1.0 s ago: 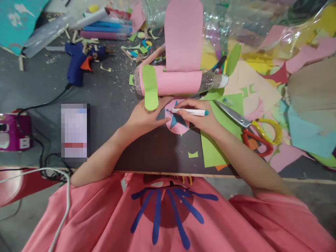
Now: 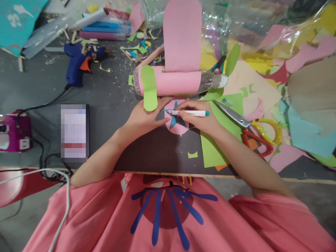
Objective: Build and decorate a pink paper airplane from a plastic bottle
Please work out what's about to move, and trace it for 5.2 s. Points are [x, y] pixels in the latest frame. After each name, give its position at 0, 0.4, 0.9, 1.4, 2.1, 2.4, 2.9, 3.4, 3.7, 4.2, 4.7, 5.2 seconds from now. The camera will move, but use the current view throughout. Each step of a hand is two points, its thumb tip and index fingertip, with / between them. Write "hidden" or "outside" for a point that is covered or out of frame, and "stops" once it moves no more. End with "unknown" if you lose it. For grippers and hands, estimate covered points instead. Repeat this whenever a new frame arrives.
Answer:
white marker with teal end: [190, 113] [190, 111] [191, 112] [191, 112] [193, 111] [192, 113] [194, 111] [193, 112] [197, 110] [195, 111] [194, 113] [196, 110]
right hand: [177, 114]/[176, 115] [178, 112]/[177, 112] [177, 113]/[177, 115] [178, 113]/[178, 114] [180, 111]/[179, 113] [179, 113]/[178, 115] [181, 111]/[180, 112] [180, 112]/[181, 116] [184, 109]/[182, 113] [182, 109]/[181, 112] [180, 113]/[180, 117] [183, 108]/[182, 112]

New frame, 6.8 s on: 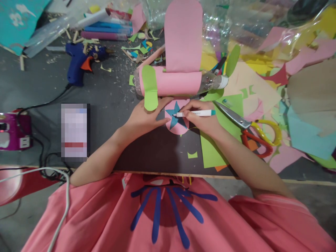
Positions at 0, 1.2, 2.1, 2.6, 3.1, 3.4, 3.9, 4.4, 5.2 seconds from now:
pink paper and plastic bottle airplane: [180, 83] [178, 82] [180, 84] [183, 99] [182, 103] stops
white marker with teal end: [196, 113] [240, 111] [220, 76] [260, 69] [216, 101] [209, 108] [205, 110] [202, 112] [204, 113]
left hand: [168, 118]/[171, 99] [167, 112]/[169, 99] [145, 90]/[132, 64] [159, 99]/[155, 80] [165, 103]/[158, 89] [164, 101]/[157, 85] [165, 101]/[162, 91] [166, 106]/[161, 91] [166, 105]/[161, 92]
right hand: [182, 112]/[182, 117] [226, 102]/[216, 88] [203, 100]/[199, 73] [230, 73]/[226, 77] [187, 100]/[191, 100] [184, 106]/[188, 108] [178, 107]/[186, 111] [179, 108]/[185, 114] [178, 113]/[186, 117]

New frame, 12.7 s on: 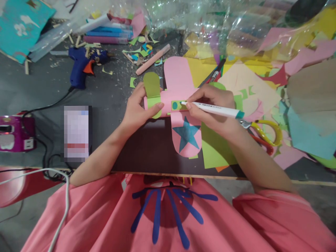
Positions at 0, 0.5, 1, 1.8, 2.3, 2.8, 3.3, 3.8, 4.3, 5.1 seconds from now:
white marker with teal end: [212, 109] [211, 110] [212, 110] [214, 106] [218, 109] [214, 110] [215, 107] [212, 110] [219, 106] [216, 109]
right hand: [182, 106]/[188, 111] [182, 109]/[189, 114] [183, 111]/[192, 116] [186, 103]/[190, 109] [187, 105]/[195, 113] [188, 108]/[198, 116] [187, 103]/[191, 109] [183, 107]/[189, 112] [189, 102]/[190, 108] [185, 106]/[190, 113]

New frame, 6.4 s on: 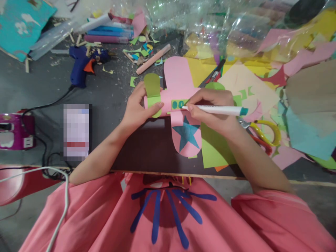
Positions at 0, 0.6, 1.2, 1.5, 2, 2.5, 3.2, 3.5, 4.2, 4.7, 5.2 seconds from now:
white marker with teal end: [215, 109] [213, 110] [215, 110] [212, 110] [223, 108] [218, 110] [217, 112] [217, 112] [224, 108] [220, 109] [223, 112]
right hand: [184, 107]/[190, 113] [183, 107]/[189, 114] [184, 107]/[191, 113] [182, 107]/[189, 113] [193, 107]/[196, 105] [191, 106]/[196, 110] [189, 112]/[196, 114] [188, 114]/[196, 116] [193, 107]/[200, 110] [191, 105]/[197, 109] [190, 108]/[203, 112]

